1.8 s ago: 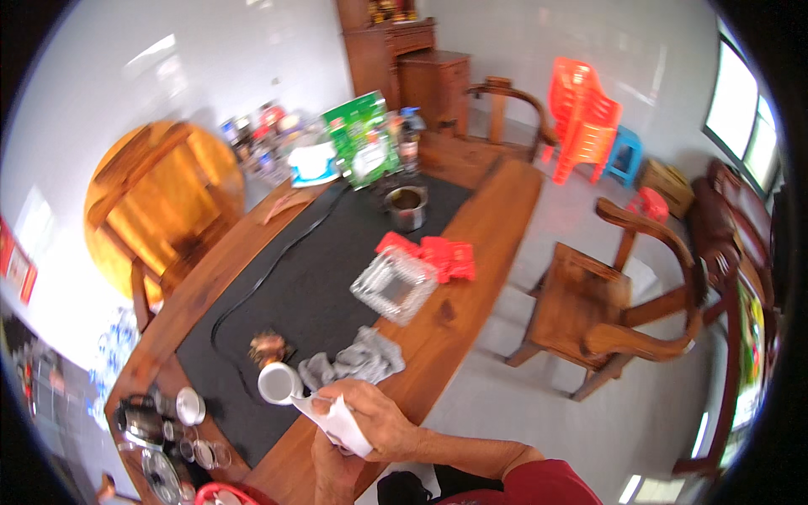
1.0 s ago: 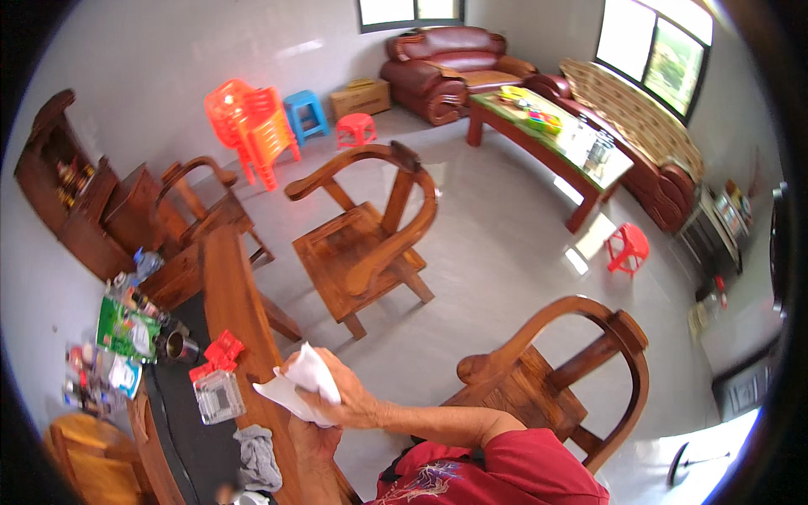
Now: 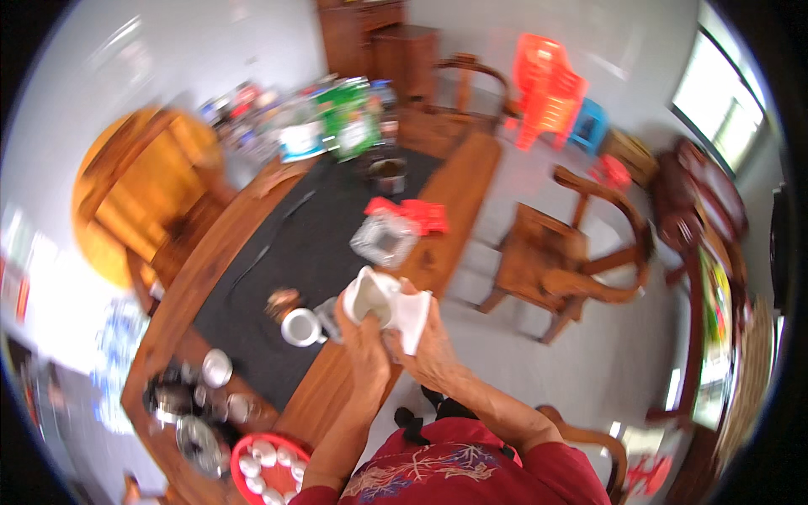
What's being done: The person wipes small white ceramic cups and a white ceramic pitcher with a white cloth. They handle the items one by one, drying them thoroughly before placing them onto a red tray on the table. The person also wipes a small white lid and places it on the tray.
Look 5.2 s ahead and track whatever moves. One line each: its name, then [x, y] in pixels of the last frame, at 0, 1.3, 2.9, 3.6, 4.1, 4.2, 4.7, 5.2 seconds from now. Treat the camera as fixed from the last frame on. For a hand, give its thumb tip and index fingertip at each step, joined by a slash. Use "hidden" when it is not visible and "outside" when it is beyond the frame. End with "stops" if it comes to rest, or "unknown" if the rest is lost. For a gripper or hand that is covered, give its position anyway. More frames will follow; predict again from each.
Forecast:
white ceramic pitcher: [369, 300] [346, 353] [296, 405] [309, 460] hidden hidden hidden hidden
white cloth: [412, 316] [334, 324] [254, 377] [297, 464] outside outside outside outside
left hand: [370, 315]/[352, 285] [341, 355]/[292, 343] [292, 402]/[264, 401] [285, 463]/[286, 445] [331, 500]/outside [333, 503]/outside outside outside
right hand: [391, 333]/[399, 293] [347, 346]/[320, 335] [245, 374]/[243, 382] [304, 468]/[286, 471] [331, 504]/outside outside outside outside

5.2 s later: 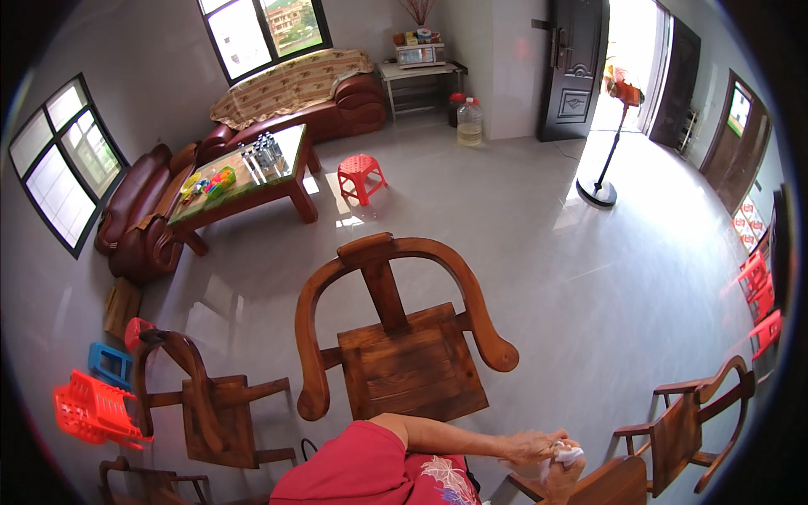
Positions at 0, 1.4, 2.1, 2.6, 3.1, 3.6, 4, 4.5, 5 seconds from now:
white ceramic pitcher: hidden [569, 433] outside outside outside outside outside outside outside
white cloth: [567, 454] [563, 456] outside outside outside outside outside outside outside
left hand: [557, 460]/[565, 446] [583, 423]/[580, 424] [583, 499]/outside outside outside outside outside outside outside
right hand: [554, 453]/[557, 445] [554, 456]/[561, 449] outside outside outside outside outside outside outside

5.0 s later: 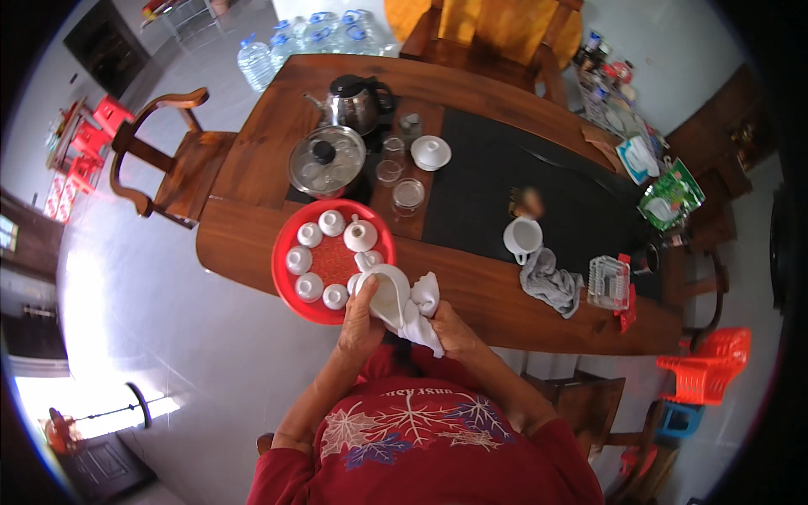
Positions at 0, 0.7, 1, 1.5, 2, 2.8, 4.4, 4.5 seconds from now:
white ceramic pitcher: [384, 294] [399, 304] [363, 292] [328, 262] [341, 259] [315, 259] [337, 254] [337, 254]
white cloth: [422, 313] [466, 311] [467, 309] [460, 311] [463, 313] [461, 310] [485, 319] [489, 320]
left hand: [372, 279]/[382, 272] [388, 283]/[406, 280] [339, 283]/[365, 272] [319, 258]/[318, 253] [335, 257]/[323, 250] [300, 252]/[310, 235] [365, 260]/[370, 220] [389, 260]/[392, 222]
right hand: [407, 318]/[400, 311] [484, 293]/[457, 292] [481, 295]/[467, 291] [470, 297]/[459, 294] [474, 301]/[461, 300] [471, 299]/[461, 295] [498, 304]/[485, 306] [503, 303]/[491, 305]

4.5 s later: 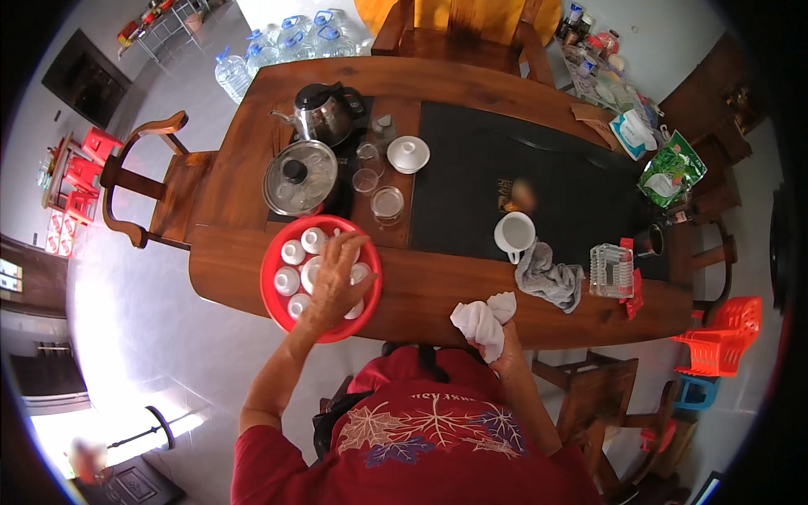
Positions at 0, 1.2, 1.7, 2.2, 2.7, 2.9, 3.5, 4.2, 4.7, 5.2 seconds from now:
white cloth: [484, 323] [469, 287] [349, 365] [256, 374] [244, 296] [265, 334] [254, 429] [248, 481] [232, 442] [205, 373]
white ceramic mug with handle: [514, 234] hidden hidden hidden [215, 353] [204, 338] [205, 416] [214, 481] [196, 466] [185, 454]
left hand: [370, 276]/[366, 239] [462, 266]/[449, 252] [340, 313]/[298, 300] [252, 323]/[216, 299] [238, 313]/[230, 293] [241, 316]/[229, 289] [242, 374]/[197, 349] [221, 438]/[209, 421] [211, 425]/[198, 403] [195, 406]/[188, 397]
right hand: [497, 305]/[485, 308] [464, 291]/[461, 271] [352, 366]/[319, 358] [259, 368]/[228, 367] [236, 321]/[213, 290] [247, 329]/[220, 302] [262, 428]/[227, 428] [245, 475]/[224, 482] [222, 441]/[188, 429] [203, 394]/[177, 364]

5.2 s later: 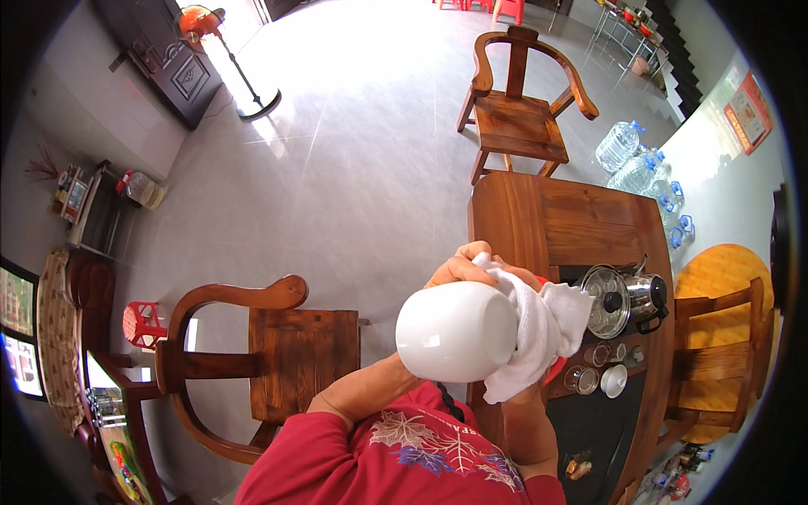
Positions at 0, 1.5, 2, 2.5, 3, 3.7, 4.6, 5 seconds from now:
white cloth: [538, 331] [573, 348] [578, 336] [547, 354] [541, 359] [514, 371] [538, 388] [539, 409]
white ceramic mug with handle: [456, 331] [534, 318] [529, 345] [530, 324] [541, 346] [536, 347] [536, 351] [541, 368]
left hand: [475, 298]/[478, 283] [547, 349]/[547, 287] [519, 396]/[551, 285] [544, 326]/[548, 304] [542, 335]/[554, 325] [538, 344]/[545, 332] [542, 340]/[548, 333] [546, 354]/[551, 346]
right hand: [495, 312]/[526, 278] [547, 330]/[564, 307] [554, 334]/[552, 317] [527, 353]/[560, 320] [520, 373]/[550, 342] [514, 384]/[528, 365] [540, 386]/[563, 370] [519, 413]/[541, 392]

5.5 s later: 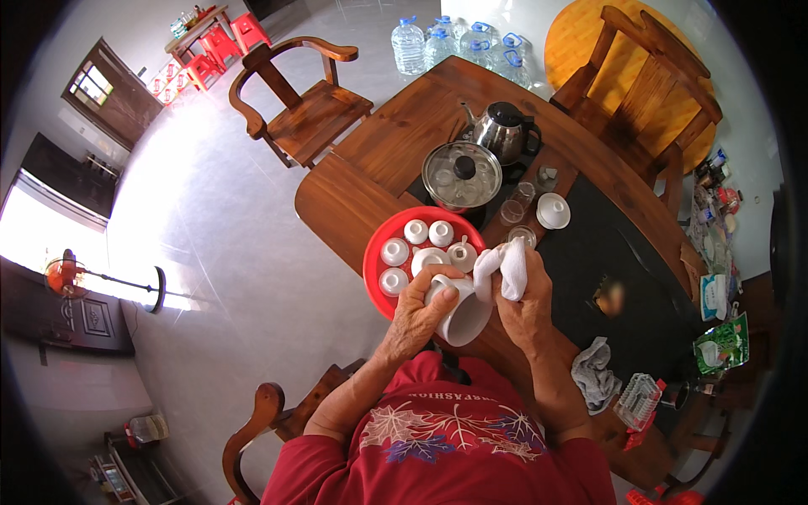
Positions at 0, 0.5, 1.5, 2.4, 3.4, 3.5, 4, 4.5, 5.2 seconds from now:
white cloth: [502, 269] [517, 266] [635, 338] [539, 347] [500, 346] [485, 319] stops
white ceramic mug with handle: [458, 311] [463, 307] [526, 316] [416, 288] [355, 277] [354, 276] [352, 279] [342, 292] [343, 292]
small white teacup: [395, 251] [395, 251] [395, 251] [395, 251] [395, 251] [395, 251] [395, 251] [391, 252] [392, 291]
left hand: [453, 287]/[458, 279] [439, 271]/[460, 271] [512, 342]/[502, 333] [402, 304]/[414, 310] [345, 293]/[360, 302] [344, 292]/[359, 301] [341, 294]/[357, 303] [332, 308]/[349, 314] [333, 307]/[351, 314]
right hand: [489, 282]/[490, 267] [490, 285]/[494, 272] [544, 312]/[549, 299] [517, 341]/[521, 316] [524, 336]/[528, 323] [515, 328]/[519, 310] [404, 256]/[399, 251] [394, 249]/[389, 245] [398, 289]/[394, 284]

